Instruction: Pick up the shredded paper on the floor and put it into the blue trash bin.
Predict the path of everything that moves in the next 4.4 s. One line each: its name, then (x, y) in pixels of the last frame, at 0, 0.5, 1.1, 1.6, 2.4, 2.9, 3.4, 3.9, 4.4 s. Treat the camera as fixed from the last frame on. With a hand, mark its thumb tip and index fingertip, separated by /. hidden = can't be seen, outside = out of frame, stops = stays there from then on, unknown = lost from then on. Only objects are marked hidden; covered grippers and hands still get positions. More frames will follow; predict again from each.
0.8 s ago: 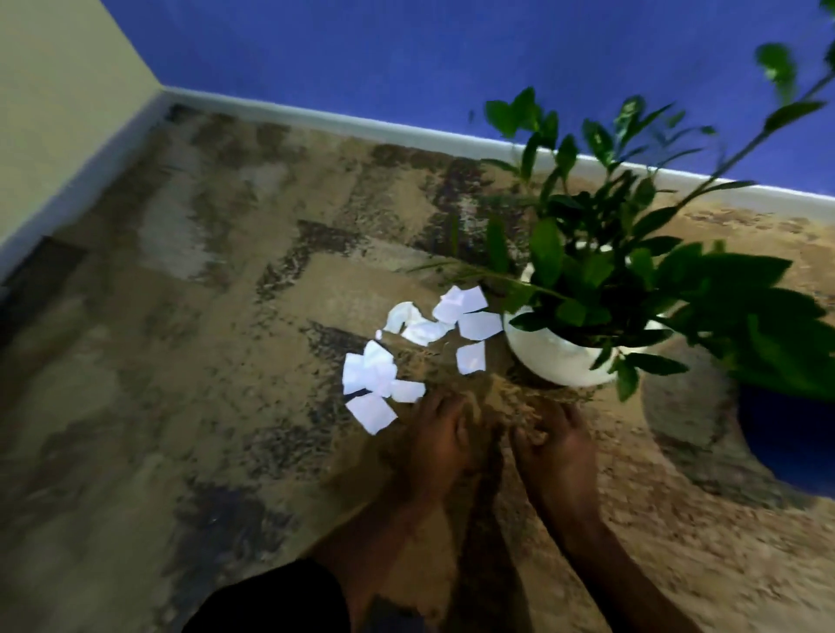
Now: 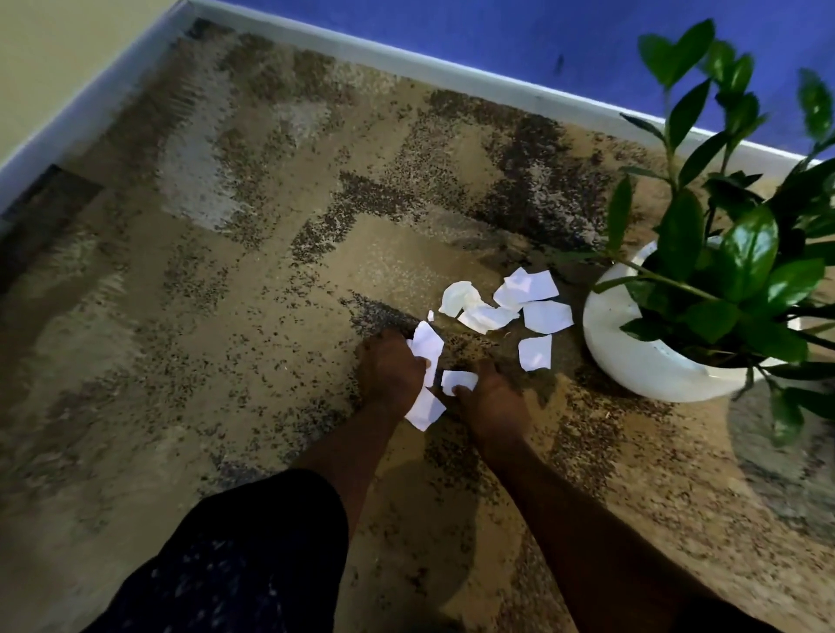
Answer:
bunch of white paper scraps: (425, 348) (452, 344) outside hidden hidden hidden hidden hidden hidden
small white paper piece: (458, 381) (517, 383) outside hidden hidden hidden hidden hidden hidden
square white paper piece: (424, 410) (424, 410) (424, 410) (424, 410) (424, 410) (434, 400) (456, 364) (624, 432) outside
square white paper piece: (535, 352) (535, 352) (535, 352) (535, 352) (535, 352) (535, 352) (540, 367) (725, 457) outside
left hand: (428, 360)/(399, 343) (450, 346)/(448, 366) outside outside (467, 423)/(450, 387) (436, 400)/(411, 368) (459, 362)/(453, 365) (623, 400)/(609, 402) outside
right hand: (458, 381)/(481, 356) (513, 388)/(517, 377) outside outside (554, 427)/(562, 405) (532, 358)/(561, 341) (545, 364)/(537, 370) (706, 452)/(702, 472) outside

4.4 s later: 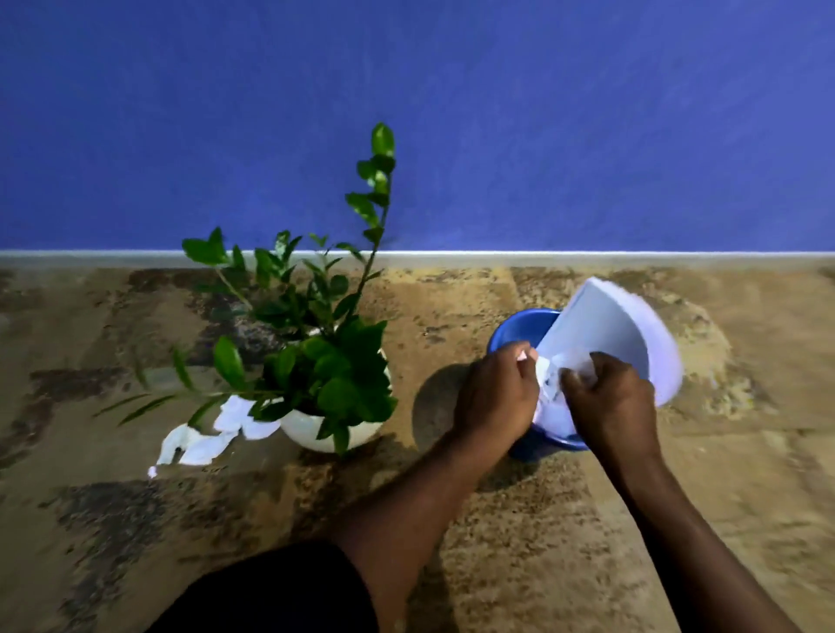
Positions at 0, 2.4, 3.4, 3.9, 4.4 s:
crumpled white paper scraps: (194, 445) (222, 458) (521, 370) (524, 379) hidden
angular white paper piece: (260, 426) hidden (546, 372) hidden hidden
left hand: (530, 352)/(529, 346) (212, 468)/(213, 464) (526, 382)/(517, 369) (503, 408)/(485, 358) (223, 491)/(214, 460)
right hand: (567, 370)/(574, 379) (229, 450)/(250, 446) (552, 380)/(548, 364) (523, 413)/(556, 370) (295, 493)/(304, 456)

